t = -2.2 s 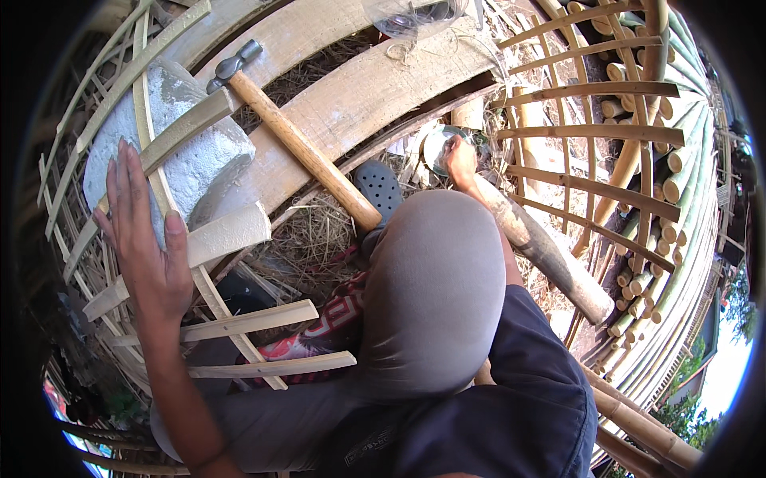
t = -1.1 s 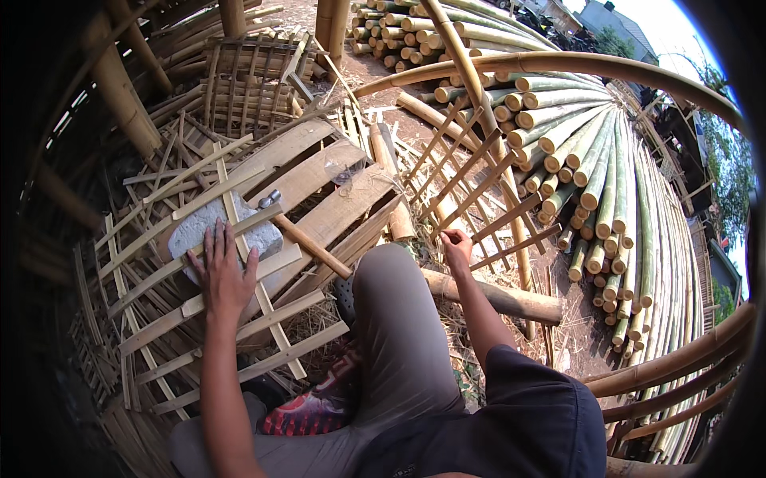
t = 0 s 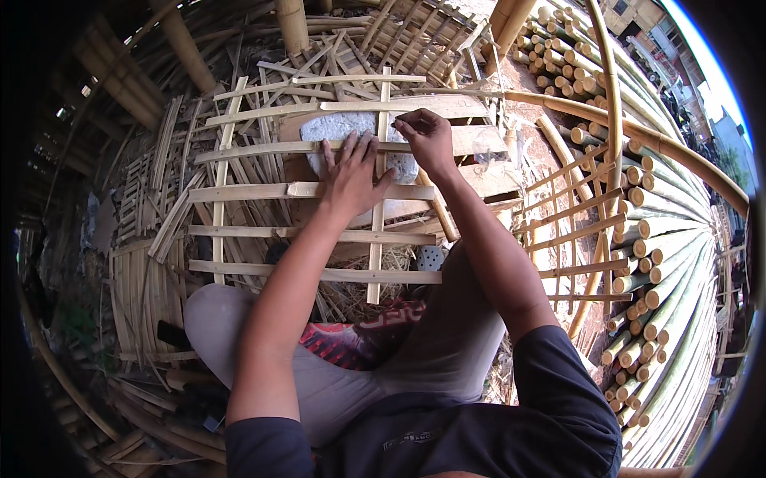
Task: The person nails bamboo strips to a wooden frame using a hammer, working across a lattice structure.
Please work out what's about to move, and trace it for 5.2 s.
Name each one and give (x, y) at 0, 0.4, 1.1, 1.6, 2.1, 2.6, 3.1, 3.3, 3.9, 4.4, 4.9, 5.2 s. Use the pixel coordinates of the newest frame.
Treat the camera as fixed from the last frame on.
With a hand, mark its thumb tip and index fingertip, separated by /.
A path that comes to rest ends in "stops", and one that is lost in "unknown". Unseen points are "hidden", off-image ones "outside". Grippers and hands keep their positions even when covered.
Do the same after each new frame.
small metal nail: (394, 123) (403, 130) (380, 133) (380, 136) (382, 135) (380, 136) (381, 137) (376, 138) (380, 138) (381, 137) (374, 136) (375, 134)
left hand: (392, 170)/(373, 136) (391, 170)/(371, 137) (394, 171)/(372, 136) (396, 172)/(372, 138) (392, 172)/(370, 137) (391, 171)/(370, 138) (381, 149)/(371, 125) (375, 148)/(371, 138) (378, 143)/(379, 141) (377, 143)/(376, 142) (376, 141)/(375, 137) (362, 132)/(361, 123)
right hand: (397, 122)/(399, 121) (407, 125)/(408, 125) (386, 136)/(386, 130) (386, 140)/(386, 135) (387, 140)/(388, 139) (384, 141)/(387, 138) (382, 141)/(385, 140) (383, 140)/(387, 136) (385, 143)/(389, 138) (387, 135)/(390, 131) (377, 134)/(385, 131) (376, 134)/(385, 132)

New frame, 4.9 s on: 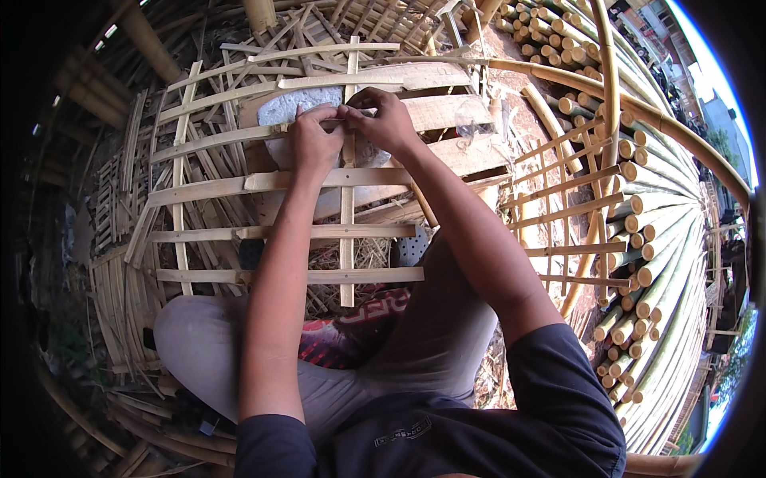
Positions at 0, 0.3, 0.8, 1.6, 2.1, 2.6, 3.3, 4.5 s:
wooden-handled ball-peen hammer: (421, 202) (421, 202) (421, 202) (421, 202) (421, 202) (421, 202) (421, 202) (407, 176)
left hand: (343, 118)/(342, 114) (326, 110)/(325, 100) (340, 119)/(340, 110) (347, 117)/(340, 113) (346, 117)/(341, 111) (348, 117)/(341, 112) (349, 117)/(345, 111) (355, 116)/(350, 116)
right hand: (343, 111)/(353, 107) (342, 111)/(353, 108) (343, 108)/(352, 105) (350, 89)/(359, 100) (355, 84)/(361, 100) (356, 84)/(361, 99) (364, 77)/(362, 90) (414, 176)/(430, 176)

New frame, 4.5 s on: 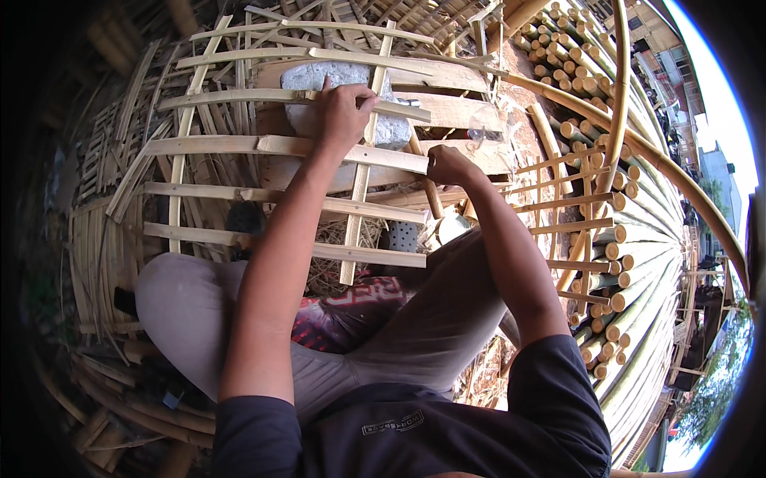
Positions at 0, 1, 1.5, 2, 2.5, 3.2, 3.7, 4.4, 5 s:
wooden-handled ball-peen hammer: (423, 165) (495, 104) (448, 105) (434, 117) (436, 116) (441, 87) (435, 94) stops
left hand: (380, 99)/(374, 97) (378, 98)/(371, 98) (376, 99)/(370, 97) (375, 99)/(369, 99) (378, 100)/(371, 100) (375, 101)/(369, 102) (375, 102)/(368, 104) (376, 102)/(365, 99) (398, 136)/(381, 103)
right hand: (420, 168)/(434, 172) (482, 113)/(478, 118) (452, 122)/(459, 129) (443, 133)/(448, 131) (444, 133)/(450, 134) (412, 106)/(443, 107) (400, 108)/(434, 113) stops

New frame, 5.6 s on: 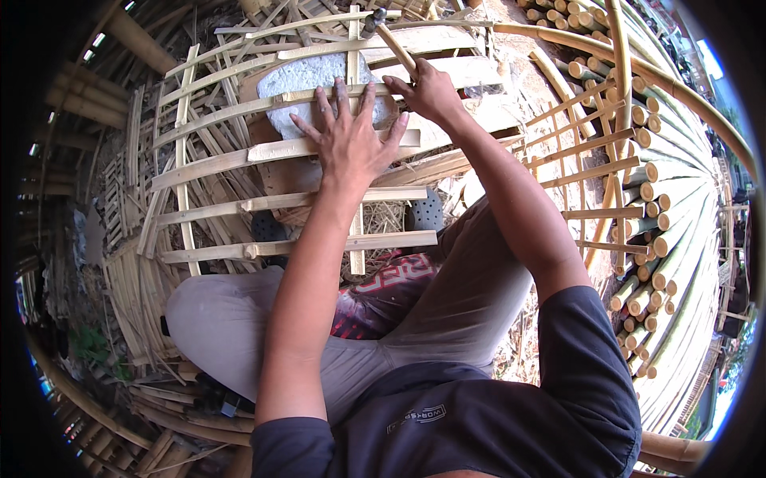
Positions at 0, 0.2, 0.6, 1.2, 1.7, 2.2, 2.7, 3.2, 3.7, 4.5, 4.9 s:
wooden-handled ball-peen hammer: (408, 65) (414, 62) (423, 83) (430, 68) (424, 89) (433, 72) (425, 82) (445, 48) (417, 84) (449, 42) (410, 66)
right hand: (384, 80)/(415, 77) (409, 65)/(425, 73) (428, 92)/(442, 98) (431, 87)/(444, 91) (430, 97)/(440, 97) (432, 91)/(446, 95) (432, 94)/(443, 95) (432, 67)/(447, 77) (423, 84)/(439, 91) (414, 49)/(430, 53) (416, 77)/(423, 74)

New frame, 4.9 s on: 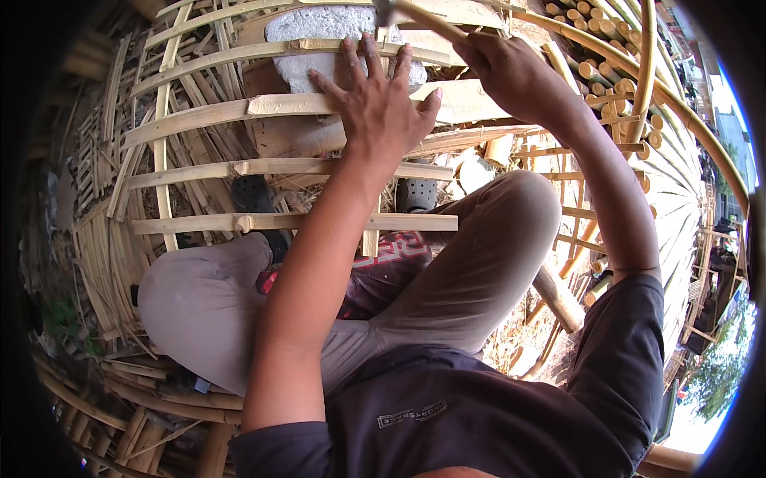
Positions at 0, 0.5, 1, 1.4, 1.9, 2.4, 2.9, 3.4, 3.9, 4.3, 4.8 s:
wooden-handled ball-peen hammer: (454, 35) (504, 19) (472, 29) (501, 20) (466, 35) (451, 68) (494, 40) (475, 70) (477, 68) (467, 66) (486, 19)
right hand: (461, 48)/(464, 47) (476, 35)/(484, 47) (474, 37)/(483, 47) (479, 34)/(478, 35) (468, 46)/(480, 58) (455, 64)/(467, 72) (481, 48)/(491, 74) (469, 73)/(470, 98) (471, 72)/(471, 98) (461, 67)/(468, 92) (476, 29)/(483, 52)

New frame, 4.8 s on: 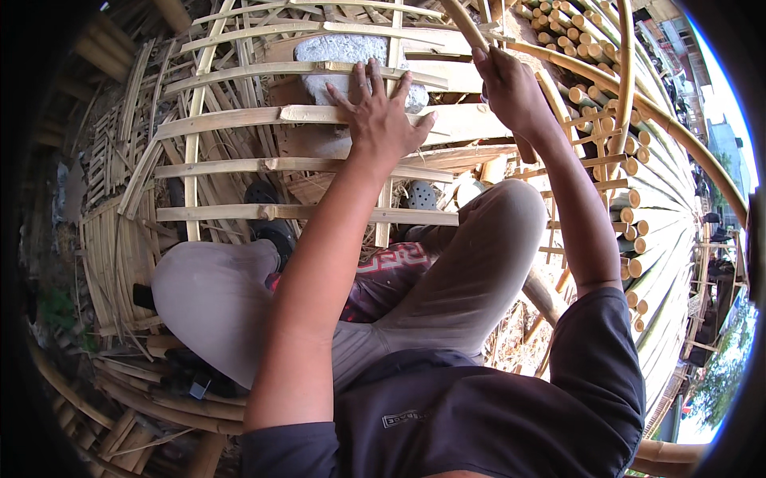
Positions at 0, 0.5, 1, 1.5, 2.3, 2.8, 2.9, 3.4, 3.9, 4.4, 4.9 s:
wooden-handled ball-peen hammer: (482, 50) (458, 93) (471, 62) (458, 71) (480, 71) (454, 92) (451, 96) (476, 79) (466, 78) (465, 79) (472, 83)
bamboo strip lattice panel: (294, 112) (306, 110) (298, 111) (298, 113) (300, 113) (302, 111) (302, 112) (300, 113) (305, 107) (320, 104) (368, 102)
left hand: (431, 113)/(410, 71) (437, 115)/(416, 73) (436, 115)/(413, 72) (435, 113)/(414, 71) (437, 116)/(416, 72) (437, 117)/(421, 75) (436, 117)/(420, 75) (437, 118)/(421, 75) (441, 108)/(422, 64) (90, 241)/(87, 246) (147, 292)/(134, 308)
right hand: (474, 59)/(480, 78) (460, 89)/(465, 99) (460, 82)/(466, 95) (458, 84)/(465, 94) (471, 77)/(476, 99) (451, 96)/(460, 108) (450, 100)/(458, 111) (454, 78)/(473, 95) (434, 76)/(454, 100) (439, 73)/(457, 97) (462, 76)/(474, 96)

